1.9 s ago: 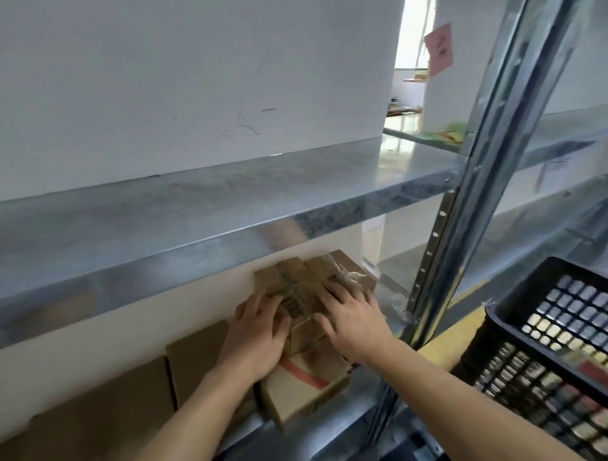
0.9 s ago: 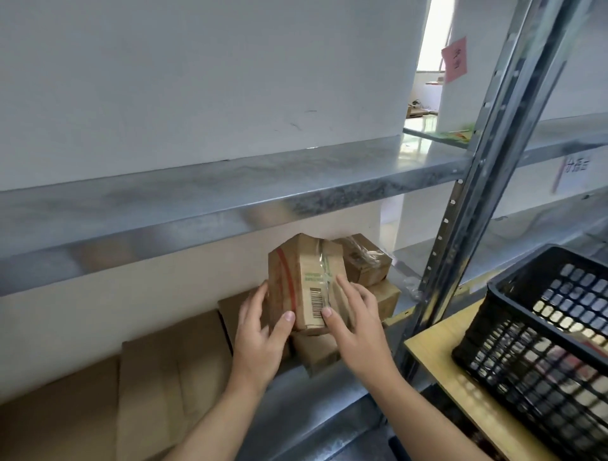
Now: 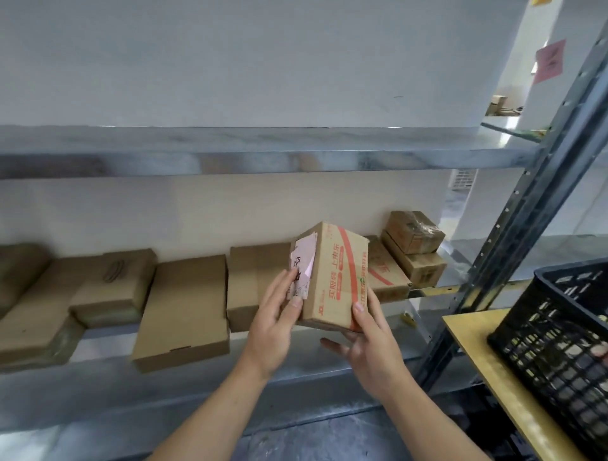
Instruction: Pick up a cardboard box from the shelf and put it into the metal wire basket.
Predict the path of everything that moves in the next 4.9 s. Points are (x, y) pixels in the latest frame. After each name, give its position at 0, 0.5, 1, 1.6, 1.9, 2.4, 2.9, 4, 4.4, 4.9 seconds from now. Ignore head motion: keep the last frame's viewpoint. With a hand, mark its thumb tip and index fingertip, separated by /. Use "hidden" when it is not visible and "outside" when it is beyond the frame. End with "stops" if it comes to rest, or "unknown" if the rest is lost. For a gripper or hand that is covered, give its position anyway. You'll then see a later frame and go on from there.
cardboard box with red stripe and pink note: (329, 276) (219, 350) outside hidden hidden hidden hidden outside outside outside
left hand: (301, 297)/(300, 267) (219, 390)/(190, 345) outside unknown
right hand: (348, 304)/(349, 279) (259, 358)/(263, 314) outside unknown

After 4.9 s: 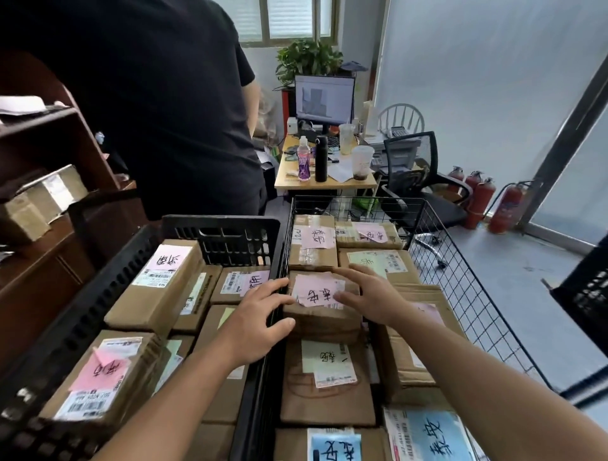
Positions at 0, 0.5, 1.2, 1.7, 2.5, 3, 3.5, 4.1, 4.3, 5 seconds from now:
cardboard box with red stripe and pink note: (322, 302) (320, 300) (306, 312) stops
left hand: (294, 315)/(298, 293) (296, 318)/(297, 290) (307, 329)/(319, 295) outside unknown
right hand: (332, 295)/(331, 267) (331, 322)/(328, 285) (372, 354)/(394, 324) outside unknown

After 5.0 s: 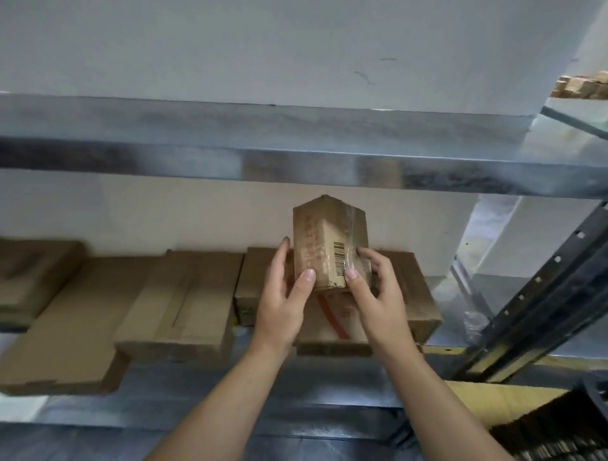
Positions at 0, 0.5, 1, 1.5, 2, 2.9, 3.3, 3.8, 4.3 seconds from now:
small taped cardboard box with pink note: (331, 243) (12, 351) outside outside outside outside outside outside outside
left hand: (315, 270)/(296, 239) outside outside outside outside unknown
right hand: (343, 268)/(353, 249) outside outside outside outside outside outside outside outside

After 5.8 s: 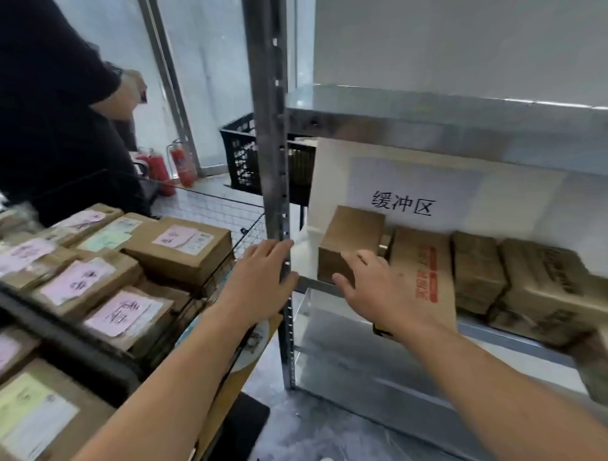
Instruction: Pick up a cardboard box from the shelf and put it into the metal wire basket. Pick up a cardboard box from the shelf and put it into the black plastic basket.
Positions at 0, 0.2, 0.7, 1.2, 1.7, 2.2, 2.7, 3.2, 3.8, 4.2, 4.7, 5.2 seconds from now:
plain cardboard box with green note: (350, 240) (350, 240) (354, 241) (348, 233) (366, 259) (410, 278) (509, 296) (456, 301) (347, 342) (145, 426) outside outside
left hand: (294, 269)/(291, 237) (331, 265)/(330, 233) (342, 245)/(333, 231) (340, 243)/(324, 218) (309, 273)/(303, 249) (407, 317)/(356, 262) (452, 313)/(452, 295) (438, 341)/(412, 302) (334, 412)/(289, 361) outside outside outside
right hand: (335, 273)/(343, 252) (359, 259)/(367, 242) (360, 243)/(364, 232) (364, 237)/(365, 226) (388, 290)/(394, 270) (455, 330)/(450, 305) (555, 335)/(593, 312) (503, 337)/(508, 313) (389, 392)/(393, 311) outside/(244, 338) outside outside

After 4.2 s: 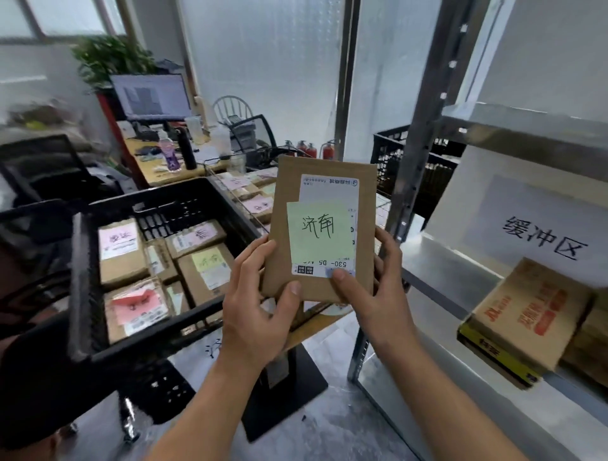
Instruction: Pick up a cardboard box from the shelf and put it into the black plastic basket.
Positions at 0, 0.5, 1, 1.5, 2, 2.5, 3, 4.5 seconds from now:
plain cardboard box with green note: (322, 231) (148, 188) (153, 209) (172, 223) (166, 208) (172, 212) (166, 210) (139, 216)
left hand: (290, 278)/(272, 241) (126, 235)/(116, 198) (104, 255)/(101, 234) (109, 244)/(105, 229) (108, 227)/(106, 218) (110, 233)/(110, 220) (110, 234)/(110, 223) (280, 259)/(287, 230)
right hand: (330, 270)/(373, 223) (190, 213)/(217, 180) (176, 216)/(195, 193) (193, 215)/(188, 202) (195, 199)/(181, 190) (171, 208)/(169, 193) (152, 229)/(158, 212) (331, 269)/(353, 267)

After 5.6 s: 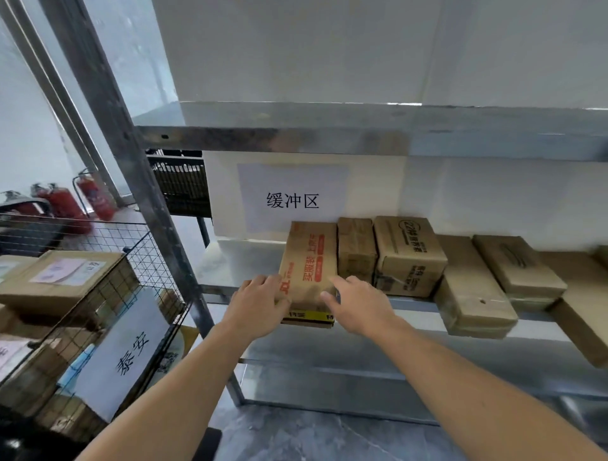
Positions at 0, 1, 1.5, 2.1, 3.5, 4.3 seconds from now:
long JDL cardboard box with yellow tape: (309, 269) (308, 264) (303, 268) (319, 276) (150, 311) outside
left hand: (289, 292)/(282, 276) (273, 280)/(278, 266) (269, 295)/(260, 279) (285, 308)/(277, 289) (115, 394)/(76, 359) outside
right hand: (322, 291)/(328, 279) (315, 283)/(329, 262) (324, 294)/(326, 271) (345, 299)/(349, 270) (199, 338)/(219, 287) outside

